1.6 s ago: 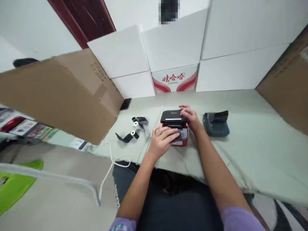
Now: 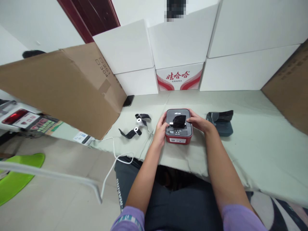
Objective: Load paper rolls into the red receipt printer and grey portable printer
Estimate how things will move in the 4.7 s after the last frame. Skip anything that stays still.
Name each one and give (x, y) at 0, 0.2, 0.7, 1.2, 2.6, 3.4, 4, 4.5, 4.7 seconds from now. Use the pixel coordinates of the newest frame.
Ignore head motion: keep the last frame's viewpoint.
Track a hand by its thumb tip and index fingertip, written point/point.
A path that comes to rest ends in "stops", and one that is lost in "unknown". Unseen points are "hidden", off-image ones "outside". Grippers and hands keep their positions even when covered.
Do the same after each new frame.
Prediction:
red receipt printer: (179, 126) (178, 126) (178, 126) (169, 105) (170, 103) (190, 97) (196, 97) stops
grey portable printer: (220, 125) (220, 125) (220, 125) (220, 125) (220, 125) (220, 125) (220, 125) (199, 124) (184, 131)
left hand: (169, 125)/(168, 111) (169, 125)/(166, 111) (178, 139)/(168, 118) (170, 115)/(166, 103) (170, 113)/(168, 102) (189, 106)/(187, 93) (211, 127)/(201, 109) (199, 140)/(193, 116) (184, 145)/(179, 123)
right hand: (186, 121)/(181, 111) (186, 120)/(182, 110) (182, 142)/(184, 118) (171, 114)/(174, 96) (171, 111)/(175, 96) (188, 103)/(193, 93) (237, 93)/(237, 84) unknown

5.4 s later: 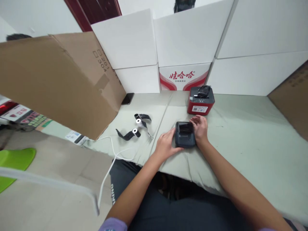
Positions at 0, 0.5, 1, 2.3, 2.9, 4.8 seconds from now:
paper roll with dark tail: hidden hidden hidden (188, 128) (192, 119) (164, 115)
left hand: (184, 150)/(178, 128) (185, 150)/(178, 129) (185, 149)/(179, 130) (185, 150)/(180, 130) (185, 150)/(180, 130) (179, 141)/(178, 129)
right hand: (202, 116)/(198, 117) (198, 114)/(192, 118) (195, 127)/(186, 117) (189, 130)/(188, 125) (192, 122)/(193, 118) (143, 122)/(137, 121)

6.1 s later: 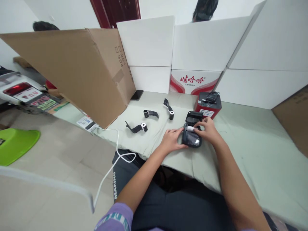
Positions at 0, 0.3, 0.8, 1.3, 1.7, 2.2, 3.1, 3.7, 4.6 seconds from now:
grey portable printer: (192, 134) (193, 133) (193, 135) (192, 135) (192, 134) (212, 130) stops
left hand: (189, 148)/(184, 128) (191, 145)/(184, 125) (188, 141)/(192, 134) (194, 148)/(190, 127) (181, 128)/(176, 117) (178, 125)/(175, 118) (179, 126)/(178, 125) (180, 129)/(180, 128) (179, 130)/(180, 127)
right hand: (194, 128)/(194, 126) (199, 119)/(204, 119) (195, 127)/(198, 124) (195, 128)/(196, 124) (188, 139)/(196, 133) (201, 131)/(214, 128) (203, 133)/(222, 128) (201, 133)/(221, 128) (207, 133)/(225, 128)

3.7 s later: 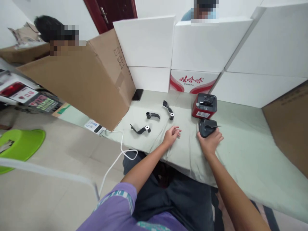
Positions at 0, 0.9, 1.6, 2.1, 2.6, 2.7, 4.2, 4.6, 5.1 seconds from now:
red receipt printer: (205, 107) (205, 107) (206, 107) (198, 103) (188, 128) (188, 131) (187, 132) stops
left hand: (180, 130)/(180, 129) (179, 131)/(180, 128) (202, 106)/(200, 106) unknown
right hand: (199, 133)/(216, 128) (204, 133)/(219, 128) (213, 104)/(212, 105) (208, 105)/(206, 104) unknown

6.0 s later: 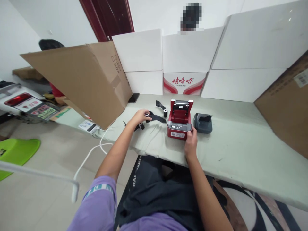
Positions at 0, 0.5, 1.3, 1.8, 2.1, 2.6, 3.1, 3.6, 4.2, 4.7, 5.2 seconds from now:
red receipt printer: (180, 125) (180, 125) (180, 125) (180, 124) (179, 126) (180, 124) (180, 122) (179, 123) (179, 123) (180, 122) (199, 95)
paper roll with dark tail: (141, 126) (141, 125) (175, 113) (178, 121) (178, 123) hidden hidden hidden hidden hidden hidden
left hand: (151, 119)/(150, 116) (146, 118)/(145, 111) (173, 114)/(171, 112) (178, 118)/(176, 117) (180, 123)/(182, 119) (176, 131)/(181, 130) (177, 133)/(179, 130) (171, 118)/(171, 109) (172, 119)/(170, 109) (177, 133)/(170, 117) (198, 103)/(190, 90)
right hand: (189, 131)/(189, 125) (189, 131)/(189, 125) (189, 131)/(189, 125) (189, 131)/(189, 126) (189, 131)/(189, 126) (199, 107)/(198, 102) (190, 118)/(187, 110) (189, 120)/(187, 107) (188, 118)/(187, 108) (187, 119)/(185, 116) (205, 86)/(203, 88)

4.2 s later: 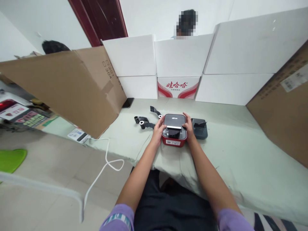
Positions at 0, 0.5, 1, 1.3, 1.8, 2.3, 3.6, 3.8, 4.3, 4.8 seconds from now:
red receipt printer: (174, 130) (175, 129) (193, 101) (197, 107) stops
grey portable printer: (200, 129) (200, 129) (200, 129) (200, 129) (198, 128) (179, 132) stops
white paper roll with dark tail: hidden hidden hidden hidden hidden hidden (181, 128) (181, 128) (180, 129) (187, 119)
left hand: (166, 125)/(165, 115) (172, 140)/(165, 124) (192, 108)/(184, 95) (195, 113)/(189, 101) (199, 140)/(192, 120) (181, 147)/(176, 126) stops
right hand: (183, 125)/(182, 114) (182, 125)/(180, 121) (198, 91)/(196, 93) (203, 97)/(201, 100) (209, 118)/(204, 120) (189, 125)/(186, 122) (188, 122)/(187, 120) (188, 122)/(189, 119) (182, 127)/(183, 126) (185, 122)/(187, 120)

